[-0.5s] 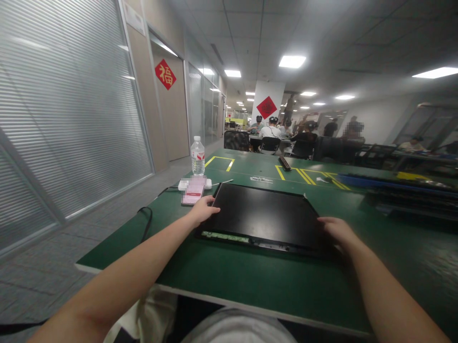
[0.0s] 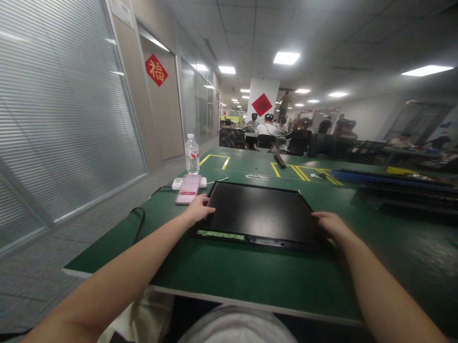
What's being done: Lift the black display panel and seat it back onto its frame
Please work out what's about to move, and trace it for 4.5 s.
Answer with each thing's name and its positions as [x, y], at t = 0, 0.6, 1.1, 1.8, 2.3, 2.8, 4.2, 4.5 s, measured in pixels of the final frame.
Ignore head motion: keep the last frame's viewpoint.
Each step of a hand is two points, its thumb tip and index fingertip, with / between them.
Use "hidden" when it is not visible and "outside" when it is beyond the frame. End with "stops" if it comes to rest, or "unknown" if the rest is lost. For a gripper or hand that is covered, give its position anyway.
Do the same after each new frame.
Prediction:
left hand: [215, 211]/[214, 204] [216, 211]/[214, 204] [216, 211]/[215, 204] [218, 226]/[225, 212] [214, 230]/[225, 214] [215, 229]/[226, 215] [204, 209]/[214, 203] [203, 209]/[215, 202]

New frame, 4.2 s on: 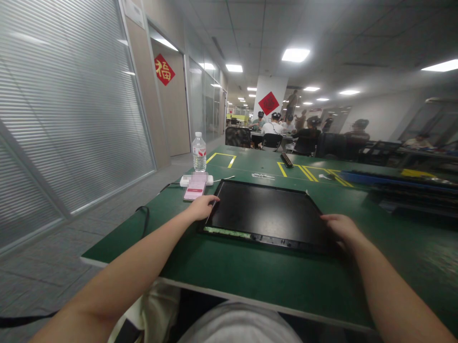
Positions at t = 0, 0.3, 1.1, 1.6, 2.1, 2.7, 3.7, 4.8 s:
black display panel: [266, 212] [266, 212] [263, 208] [264, 209] [266, 208] [267, 208] [268, 206] [281, 200]
left hand: [211, 206]/[220, 201] [209, 206]/[221, 200] [218, 201]/[220, 190] [224, 203]/[220, 192] [224, 204]/[223, 193] [227, 204]/[225, 193] [228, 200]/[228, 189] [224, 195]/[227, 186]
right hand: [327, 228]/[318, 219] [328, 227]/[319, 220] [326, 226]/[318, 219] [328, 227]/[319, 220] [326, 226]/[318, 221] [326, 224]/[319, 221] [325, 223]/[320, 220] [341, 208]/[341, 203]

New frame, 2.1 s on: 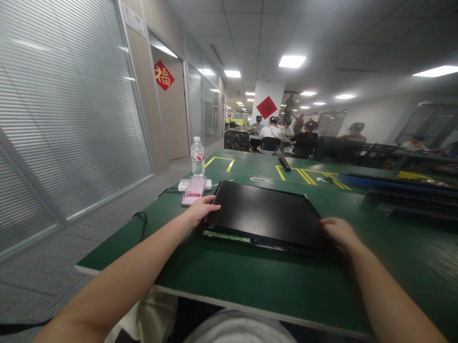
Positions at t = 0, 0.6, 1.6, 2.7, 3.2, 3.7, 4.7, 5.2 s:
black display panel: [264, 212] [265, 212] [267, 210] [278, 204] [317, 195] [346, 207] [345, 211] hidden
left hand: [222, 209]/[222, 198] [225, 208]/[223, 198] [227, 205]/[226, 193] [222, 199]/[225, 191] [224, 212]/[226, 203] [225, 218]/[229, 212] stops
right hand: [325, 230]/[317, 224] [324, 228]/[318, 224] [324, 227]/[319, 223] [339, 211]/[338, 206] [361, 211]/[365, 206] [374, 215]/[389, 221] [360, 223]/[368, 220] unknown

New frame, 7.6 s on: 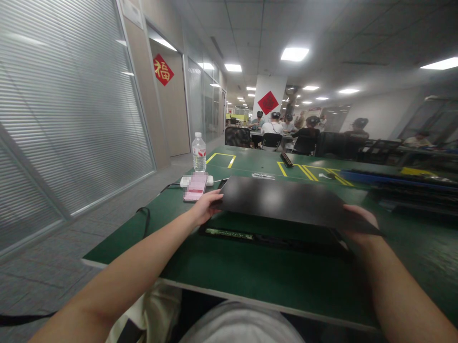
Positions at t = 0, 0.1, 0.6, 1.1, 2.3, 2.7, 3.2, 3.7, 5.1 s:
black display panel: [284, 200] [283, 199] [271, 197] [262, 195] [263, 202] [264, 204] stops
left hand: [224, 197]/[228, 190] [224, 197]/[227, 188] [216, 190]/[221, 178] [216, 190]/[220, 178] [221, 200]/[220, 188] [222, 202]/[221, 190] stops

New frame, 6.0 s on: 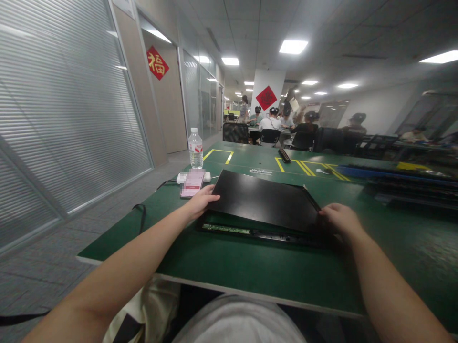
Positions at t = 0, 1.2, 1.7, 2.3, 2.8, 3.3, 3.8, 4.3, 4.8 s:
left hand: [222, 199]/[222, 188] [221, 197]/[219, 187] [221, 197]/[219, 188] [222, 198]/[221, 188] [221, 199]/[218, 188] [221, 200]/[219, 188] [223, 194]/[221, 186] [223, 200]/[220, 197] [224, 207]/[219, 200]

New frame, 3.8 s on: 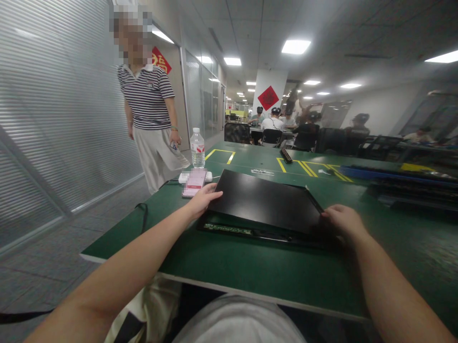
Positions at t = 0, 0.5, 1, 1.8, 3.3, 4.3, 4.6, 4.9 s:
left hand: [225, 194]/[222, 186] [225, 200]/[221, 197] [226, 207]/[220, 200] [226, 208]/[218, 197] [226, 212]/[227, 199] [218, 223]/[228, 205] [218, 224]/[230, 207] [218, 223]/[229, 210]
right hand: [326, 213]/[324, 214] [326, 211]/[324, 215] [326, 212]/[324, 213] [326, 211]/[324, 214] [320, 208]/[319, 208] [314, 215]/[307, 211] stops

